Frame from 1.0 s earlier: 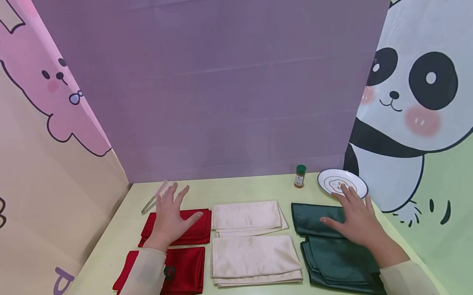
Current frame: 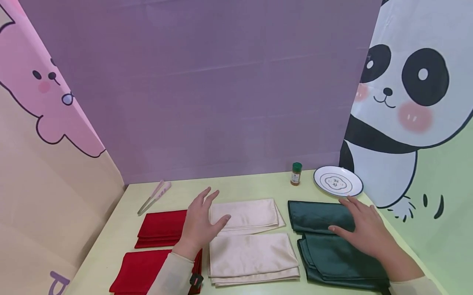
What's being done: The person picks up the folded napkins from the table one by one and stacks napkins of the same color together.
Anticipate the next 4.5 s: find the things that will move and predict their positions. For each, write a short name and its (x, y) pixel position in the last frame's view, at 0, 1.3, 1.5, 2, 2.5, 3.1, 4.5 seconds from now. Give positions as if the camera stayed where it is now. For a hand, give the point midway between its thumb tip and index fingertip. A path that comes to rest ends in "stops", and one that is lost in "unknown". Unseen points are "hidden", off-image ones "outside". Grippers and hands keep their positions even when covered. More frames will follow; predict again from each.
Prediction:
folded dark green napkin: (344, 261) (344, 261) (344, 261) (344, 261) (344, 261) (354, 259) (354, 255)
left hand: (233, 201) (271, 210) (276, 211) (288, 214) (297, 219) (308, 229) (313, 240)
right hand: (339, 211) (366, 221) (367, 223) (369, 227) (377, 232) (381, 240) (382, 240)

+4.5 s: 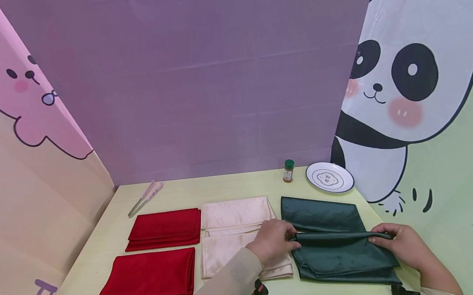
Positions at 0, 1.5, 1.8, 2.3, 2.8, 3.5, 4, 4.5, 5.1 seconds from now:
folded dark green napkin: (344, 256) (344, 249) (344, 248) (342, 242) (337, 232) (329, 220) stops
left hand: (306, 237) (309, 228) (309, 226) (304, 220) (300, 211) (296, 203) (296, 204) (298, 203) (300, 201)
right hand: (373, 235) (375, 228) (375, 225) (374, 218) (369, 208) (361, 200) (360, 201) (360, 206) (362, 206)

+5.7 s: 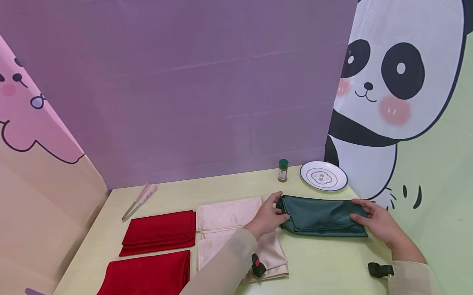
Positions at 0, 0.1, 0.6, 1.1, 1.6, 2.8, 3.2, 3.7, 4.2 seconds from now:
left hand: (293, 201) (293, 201) (294, 206) (293, 207) (290, 206) (288, 200) (283, 201) (269, 203) (253, 205)
right hand: (354, 205) (354, 206) (357, 210) (358, 209) (357, 210) (360, 200) (350, 197) (328, 199) (307, 200)

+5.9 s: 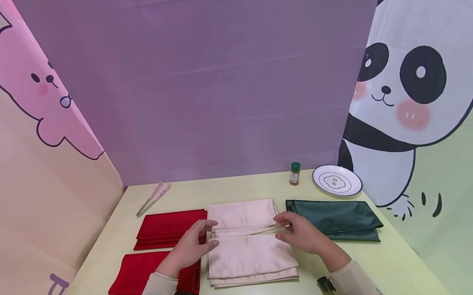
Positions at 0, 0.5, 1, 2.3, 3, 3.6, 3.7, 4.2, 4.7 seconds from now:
folded cream napkin: (253, 260) (253, 260) (253, 259) (252, 263) (252, 257) (250, 247) (250, 245) (249, 242) (249, 240)
left hand: (228, 229) (226, 234) (225, 238) (226, 244) (225, 239) (223, 232) (223, 232) (223, 228) (223, 225)
right hand: (282, 224) (284, 231) (286, 233) (290, 247) (294, 238) (289, 227) (289, 226) (287, 221) (287, 219)

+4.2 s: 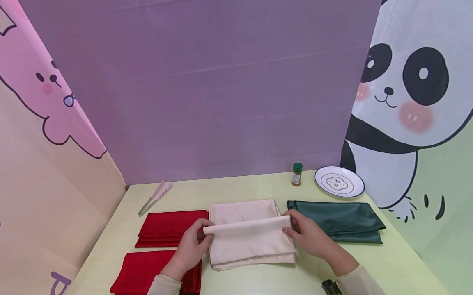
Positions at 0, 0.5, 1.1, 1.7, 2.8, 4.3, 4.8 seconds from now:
folded cream napkin: (251, 243) (250, 240) (250, 239) (250, 237) (246, 218) (242, 204) (243, 204)
left hand: (224, 228) (224, 225) (225, 223) (222, 220) (217, 204) (217, 188) (218, 190)
right hand: (289, 222) (289, 219) (289, 215) (288, 214) (287, 198) (282, 183) (283, 184)

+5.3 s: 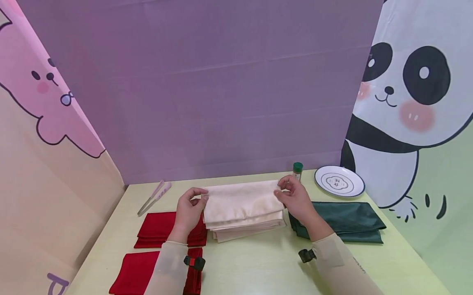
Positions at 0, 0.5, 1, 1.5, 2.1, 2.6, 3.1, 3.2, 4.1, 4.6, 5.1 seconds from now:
folded cream napkin: (243, 204) (243, 206) (244, 207) (244, 210) (245, 213) (246, 216) (248, 218) stops
left hand: (218, 193) (222, 197) (223, 199) (224, 202) (226, 204) (228, 205) (232, 206) (232, 207) stops
right hand: (283, 187) (281, 189) (281, 192) (280, 197) (280, 200) (280, 206) (284, 208) stops

